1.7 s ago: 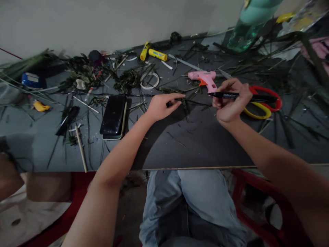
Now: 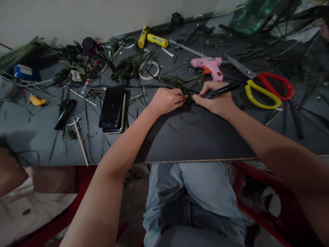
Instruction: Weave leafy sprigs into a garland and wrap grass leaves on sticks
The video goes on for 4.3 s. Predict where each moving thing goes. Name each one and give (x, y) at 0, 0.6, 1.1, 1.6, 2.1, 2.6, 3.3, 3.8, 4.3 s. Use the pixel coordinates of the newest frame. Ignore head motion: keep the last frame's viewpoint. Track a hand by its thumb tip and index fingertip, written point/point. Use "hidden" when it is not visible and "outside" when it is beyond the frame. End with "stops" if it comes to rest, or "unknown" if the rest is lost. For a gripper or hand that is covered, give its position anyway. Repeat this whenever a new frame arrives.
black marker pen: (218, 91) (217, 92) (228, 88) (221, 95) (202, 105) (199, 106) (219, 87) (216, 92) (215, 89)
woven green leaf sprig: (183, 90) (182, 88) (182, 88) (180, 88) stops
left hand: (184, 100)/(182, 100) (184, 100)/(183, 100) (184, 99)/(182, 101) (183, 102)/(181, 100) (182, 100)/(188, 93) (181, 98)/(186, 95) stops
right hand: (190, 98)/(203, 99) (188, 98)/(203, 99) (193, 90)/(207, 94) (200, 82)/(195, 87) (187, 107)/(191, 97) (187, 107)/(189, 100) (201, 81)/(196, 96) (186, 95)/(195, 96) (190, 92)/(202, 96)

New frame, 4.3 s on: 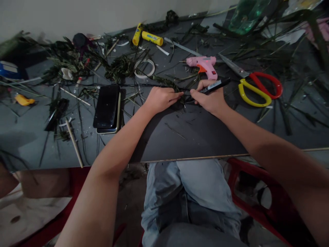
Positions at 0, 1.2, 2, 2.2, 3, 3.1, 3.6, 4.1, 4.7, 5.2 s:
black marker pen: (210, 89) (218, 85) (219, 86) (218, 88) (221, 84) (222, 84) (219, 87) (209, 91) (213, 99) (214, 100)
black marker cap: hidden hidden hidden hidden (188, 97) (187, 96) (186, 97) (188, 95) (190, 102) (189, 104)
left hand: (177, 97)/(181, 94) (179, 98)/(182, 94) (177, 97)/(183, 90) (178, 98)/(185, 88) (194, 103)/(194, 90) (192, 101)/(191, 89) (193, 101)/(191, 90) (191, 99)/(191, 91) (193, 106)/(194, 101) (196, 106)/(196, 103)
right hand: (185, 91)/(197, 95) (190, 83)/(202, 89) (193, 83)/(203, 91) (195, 84)/(201, 93) (213, 78)/(214, 85) (213, 78)/(212, 85) (229, 60)/(212, 83) (213, 75)/(210, 97) (212, 87)/(205, 108) (214, 88)/(207, 109)

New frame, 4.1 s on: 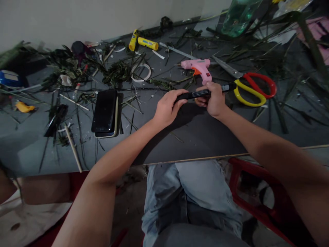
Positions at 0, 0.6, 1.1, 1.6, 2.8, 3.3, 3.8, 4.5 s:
black marker pen: (204, 93) (207, 101) (207, 104) (218, 94) (196, 81) (197, 80) (195, 77) (196, 88)
black marker cap: (183, 97) (185, 104) (185, 106) (187, 102) (180, 91) (179, 91) (173, 88) (177, 96)
left hand: (186, 101)/(187, 93) (188, 108)/(189, 102) (191, 107)/(192, 104) (190, 104)/(193, 98) (176, 98)/(179, 88) (180, 96)/(180, 87) (176, 92)/(174, 84) (182, 101)/(180, 91)
right hand: (205, 77)/(204, 99) (205, 89)/(200, 110) (207, 90)/(203, 110) (200, 87)/(198, 103) (190, 88)/(193, 78) (207, 73)/(202, 77) (259, 44)/(243, 53) (191, 90)/(189, 87)

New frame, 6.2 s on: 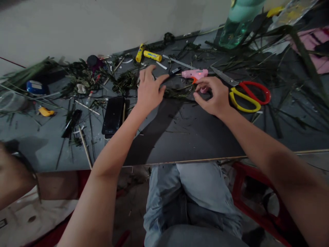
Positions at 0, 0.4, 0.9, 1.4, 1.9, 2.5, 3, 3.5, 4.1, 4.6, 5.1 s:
woven green leaf sprig: (176, 94) (181, 98) (179, 108) (196, 92) (183, 91) (194, 105) (192, 100) (191, 99) (190, 101) (195, 97) (187, 95)
left hand: (168, 87)/(168, 79) (177, 101)/(181, 96) (169, 110)/(170, 110) (197, 101)/(187, 101) (185, 93)/(180, 93) (187, 142)/(197, 137) (178, 181)/(177, 174) (176, 174)/(178, 166) (167, 182)/(165, 184) (192, 122)/(192, 122) (185, 119)/(184, 118)
right hand: (194, 94)/(195, 83) (200, 89)/(198, 83) (187, 110)/(179, 105) (196, 97)/(195, 100) (189, 100)/(188, 99) (189, 101)/(183, 95) (188, 96)/(183, 88) (189, 95)/(184, 86) (187, 97)/(182, 88) (190, 93)/(187, 86) (184, 86)/(180, 78)

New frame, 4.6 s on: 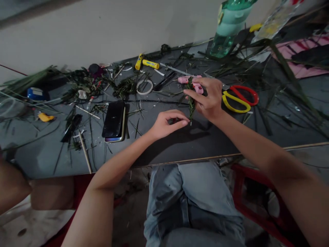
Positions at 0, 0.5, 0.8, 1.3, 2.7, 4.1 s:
woven green leaf sprig: (191, 101) (183, 99) (186, 97) (186, 98) (185, 101) (174, 110)
left hand: (189, 122)/(189, 123) (182, 120)/(181, 120) (180, 117)/(181, 117) (180, 118)/(181, 116) (180, 119)/(180, 122) (180, 117)/(176, 123)
right hand: (186, 98)/(183, 92) (181, 91)/(176, 84) (187, 89)/(183, 84) (187, 88)/(182, 85) (185, 91)/(179, 90) (183, 97)/(175, 88)

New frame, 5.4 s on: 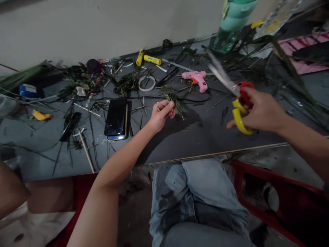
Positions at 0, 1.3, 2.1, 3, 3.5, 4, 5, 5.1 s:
woven green leaf sprig: (173, 102) (171, 99) (171, 99) (174, 100) (173, 100) (159, 88) (154, 97) (153, 97)
red and yellow scissors: hidden (217, 116) (218, 114) (214, 116) (222, 108) (226, 98) (185, 102) (187, 102)
left hand: (177, 102)/(171, 111) (180, 99)/(172, 113) (180, 101)/(173, 113) (182, 104)/(174, 115) (178, 101)/(172, 112) (169, 86)/(169, 95) (165, 85)/(167, 91) (163, 86)/(166, 90)

